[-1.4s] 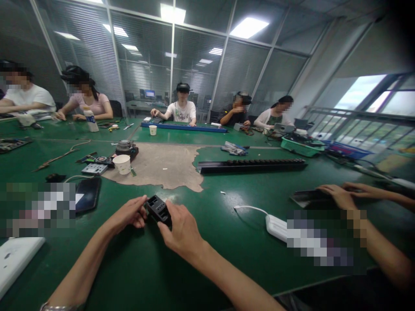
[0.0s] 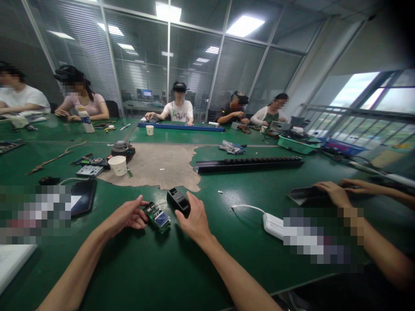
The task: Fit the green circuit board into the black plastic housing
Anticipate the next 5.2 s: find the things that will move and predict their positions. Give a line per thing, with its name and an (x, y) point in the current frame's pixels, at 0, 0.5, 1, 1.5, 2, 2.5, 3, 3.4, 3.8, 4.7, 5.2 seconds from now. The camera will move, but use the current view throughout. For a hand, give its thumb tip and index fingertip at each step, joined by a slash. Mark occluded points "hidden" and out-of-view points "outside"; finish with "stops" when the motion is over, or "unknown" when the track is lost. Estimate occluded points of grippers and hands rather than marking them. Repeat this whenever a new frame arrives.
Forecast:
black plastic housing: (179, 202) (166, 200) (156, 210) (156, 217) (173, 194) (176, 204) (175, 201) (158, 211) (157, 216) (166, 195) (179, 198)
left hand: (143, 196)/(149, 203) (144, 197)/(150, 202) (144, 198)/(147, 207) (143, 207)/(147, 203) (146, 217)/(149, 208) (148, 218)/(148, 214) (149, 217)/(147, 215) (149, 219)/(146, 216) (146, 220)/(142, 213) (148, 217)/(143, 213) (148, 216)/(145, 213)
right hand: (180, 211)/(188, 193) (170, 212)/(175, 194) (158, 224)/(164, 201) (158, 229)/(163, 216) (175, 206)/(179, 190) (179, 212)/(184, 196) (176, 209)/(178, 196) (159, 221)/(164, 202) (160, 230)/(164, 208) (168, 207)/(173, 190) (181, 208)/(185, 194)

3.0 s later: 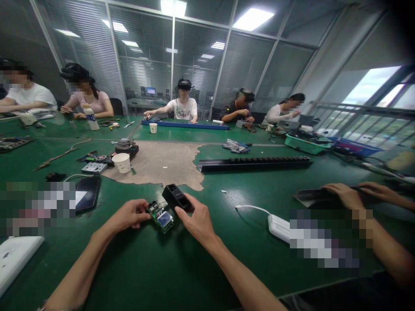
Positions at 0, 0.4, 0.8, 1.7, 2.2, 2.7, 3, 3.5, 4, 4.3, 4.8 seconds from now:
black plastic housing: (178, 200) (161, 210) (159, 214) (169, 193) (182, 197) (181, 203) (183, 202) (163, 209) (161, 215) (160, 217) (162, 206)
right hand: (179, 208)/(181, 194) (162, 220)/(167, 201) (162, 228)/(167, 207) (171, 206)/(176, 189) (184, 207)/(188, 193) (181, 213)/(191, 196) (184, 209)/(187, 201) (167, 218)/(170, 209) (163, 226)/(167, 215) (160, 232)/(168, 215) (167, 217)/(171, 204)

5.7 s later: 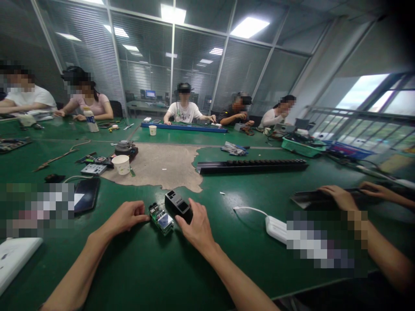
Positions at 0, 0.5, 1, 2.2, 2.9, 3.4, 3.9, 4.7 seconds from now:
black plastic housing: (178, 206) (175, 201) (160, 214) (170, 198) (177, 205) (175, 200) (163, 210) (161, 217)
right hand: (180, 216)/(189, 199) (179, 213)/(181, 204) (164, 226)/(168, 209) (175, 212)/(178, 197) (180, 216)/(187, 199) (180, 211)/(182, 203) (166, 220)/(171, 208) (162, 232)/(169, 218)

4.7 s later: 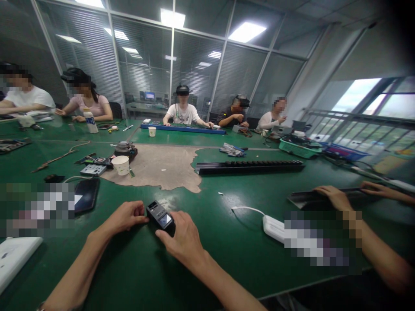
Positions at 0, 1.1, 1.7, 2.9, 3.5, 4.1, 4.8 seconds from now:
black plastic housing: (160, 217) (176, 206) (174, 203) (162, 217) (167, 200) (176, 204) (177, 203)
right hand: (162, 231)/(168, 217) (179, 217)/(186, 200) (178, 212)/(180, 203) (162, 233)/(170, 212) (171, 214)/(175, 200) (179, 212)/(185, 197) (182, 212)/(185, 201)

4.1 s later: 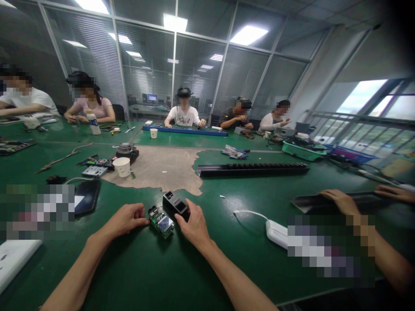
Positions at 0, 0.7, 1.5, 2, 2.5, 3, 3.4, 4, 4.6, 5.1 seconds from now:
black plastic housing: (176, 206) (177, 206) (161, 214) (163, 220) (163, 217) (175, 199) (176, 204) (176, 205) (166, 207) (161, 213)
left hand: (149, 220)/(142, 219) (151, 220)/(142, 220) (149, 221)/(142, 219) (150, 222)/(142, 220) (150, 219)/(142, 219) (150, 219)/(144, 217) (150, 218)/(147, 213) stops
right hand: (179, 215)/(185, 200) (182, 215)/(185, 204) (165, 229)/(169, 212) (166, 236)/(169, 218) (165, 231)/(168, 216) (179, 212)/(182, 201) (179, 215)/(183, 202) (178, 216)/(186, 198) (172, 218)/(176, 206) (166, 227)/(170, 210)

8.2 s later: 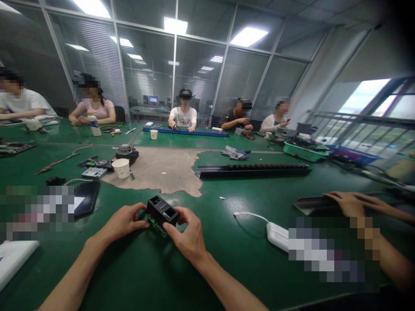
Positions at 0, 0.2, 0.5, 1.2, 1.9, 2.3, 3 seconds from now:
black plastic housing: (163, 212) (160, 213) (159, 218) (161, 220) (173, 207) (175, 208) (169, 207)
right hand: (168, 225)/(173, 210) (166, 228)/(171, 212) (164, 231)/(169, 213) (163, 232)/(166, 216) (177, 217)/(180, 204) (178, 217)/(188, 198) (175, 217)/(178, 206)

